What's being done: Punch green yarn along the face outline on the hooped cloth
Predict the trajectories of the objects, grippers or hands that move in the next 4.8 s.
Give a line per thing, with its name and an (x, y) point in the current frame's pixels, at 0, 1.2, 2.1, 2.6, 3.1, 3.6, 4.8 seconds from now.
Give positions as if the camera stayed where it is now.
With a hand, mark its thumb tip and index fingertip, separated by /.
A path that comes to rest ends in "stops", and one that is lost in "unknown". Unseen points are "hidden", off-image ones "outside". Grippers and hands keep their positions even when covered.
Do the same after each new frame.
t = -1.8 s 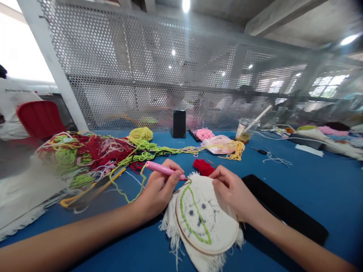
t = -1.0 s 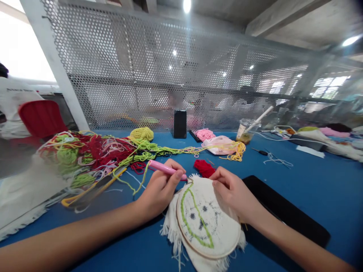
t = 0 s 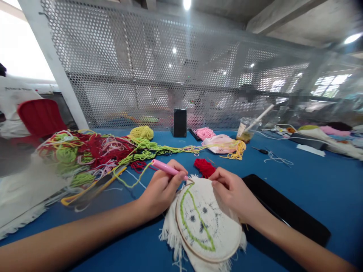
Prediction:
embroidery hoop with white cloth: (209, 220) (204, 213) (201, 197) (205, 205) (208, 208) stops
right hand: (214, 182)/(213, 185) (215, 174)/(212, 175) (214, 173)/(209, 172) (211, 174)/(208, 177) (213, 175)/(210, 176) (213, 175)/(210, 177) (212, 174)/(213, 180)

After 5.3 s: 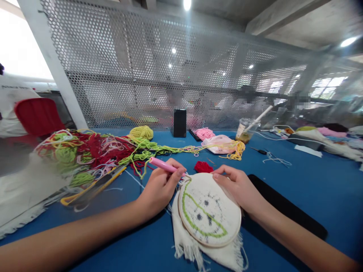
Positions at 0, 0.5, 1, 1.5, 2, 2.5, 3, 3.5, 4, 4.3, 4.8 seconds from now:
pink punch needle: (167, 167) (168, 169) (167, 172) (173, 170) (176, 166) (176, 165) (168, 164) (174, 169) (178, 167) (169, 164) (169, 166)
left hand: (181, 169)/(184, 176) (183, 173)/(186, 178) (182, 173)/(187, 177) (188, 175)/(191, 180) (190, 174)/(191, 183) (188, 174)/(188, 180) (183, 167)/(184, 175) (188, 174)/(190, 181) (192, 175)/(193, 182) (182, 166)/(184, 169) (180, 167)/(182, 174)

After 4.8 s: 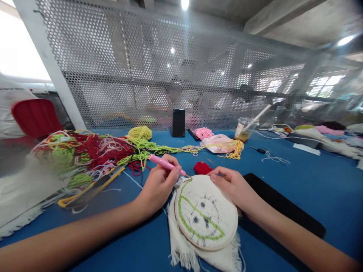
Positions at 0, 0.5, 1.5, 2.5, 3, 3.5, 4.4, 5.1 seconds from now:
pink punch needle: (167, 165) (179, 173) (169, 165) (180, 172) (169, 165) (169, 166) (168, 165) (181, 176)
embroidery hoop with white cloth: (206, 212) (204, 215) (206, 214) (202, 218) (205, 215) (204, 215) (203, 220) (202, 224)
left hand: (179, 166)/(180, 173) (190, 177)/(190, 183) (181, 167)/(184, 174) (192, 178)/(192, 184) (180, 166)/(184, 174) (180, 168)/(185, 174) (180, 167)/(184, 174) (193, 182)/(194, 186)

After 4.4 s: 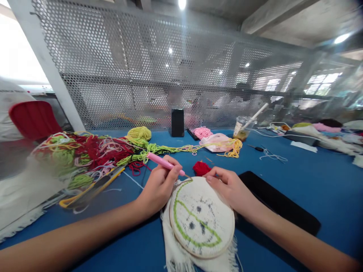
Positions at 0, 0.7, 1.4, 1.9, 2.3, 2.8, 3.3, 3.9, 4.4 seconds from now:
pink punch needle: (167, 165) (180, 175) (167, 167) (171, 168) (174, 169) (173, 167) (165, 164) (176, 178) (169, 172)
left hand: (178, 167)/(182, 173) (191, 181)/(192, 185) (181, 169)/(184, 176) (185, 173)/(188, 178) (188, 176)/(191, 183) (186, 173)/(188, 180) (178, 167)/(182, 174) (188, 181)/(190, 185) (184, 176)/(188, 180)
right hand: (206, 177)/(208, 184) (206, 178)/(207, 185) (205, 178)/(206, 185) (205, 178)/(205, 184) (206, 174)/(203, 178) (209, 171)/(208, 177) (208, 172)/(212, 183) stops

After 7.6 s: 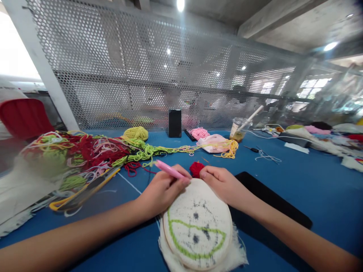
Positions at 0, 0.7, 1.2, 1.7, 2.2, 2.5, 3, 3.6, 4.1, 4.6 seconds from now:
pink punch needle: (172, 172) (163, 167) (177, 176) (167, 163) (165, 162) (163, 162) (163, 164) (167, 167) (162, 164) (163, 165)
embroidery hoop with white cloth: (198, 224) (197, 223) (198, 225) (193, 199) (197, 197) (200, 199) stops
left hand: (186, 178)/(189, 183) (177, 171)/(183, 176) (190, 182)/(192, 187) (179, 169)/(182, 175) (179, 166)/(180, 172) (177, 166)/(180, 172) (176, 167)/(178, 172) (181, 172)/(183, 177) (177, 167)/(181, 173) (177, 167)/(180, 171)
right hand: (202, 173)/(207, 185) (202, 174)/(206, 186) (201, 170)/(202, 181) (207, 174)/(209, 183) (210, 169)/(203, 169) (209, 168)/(201, 171) (211, 170)/(204, 175) stops

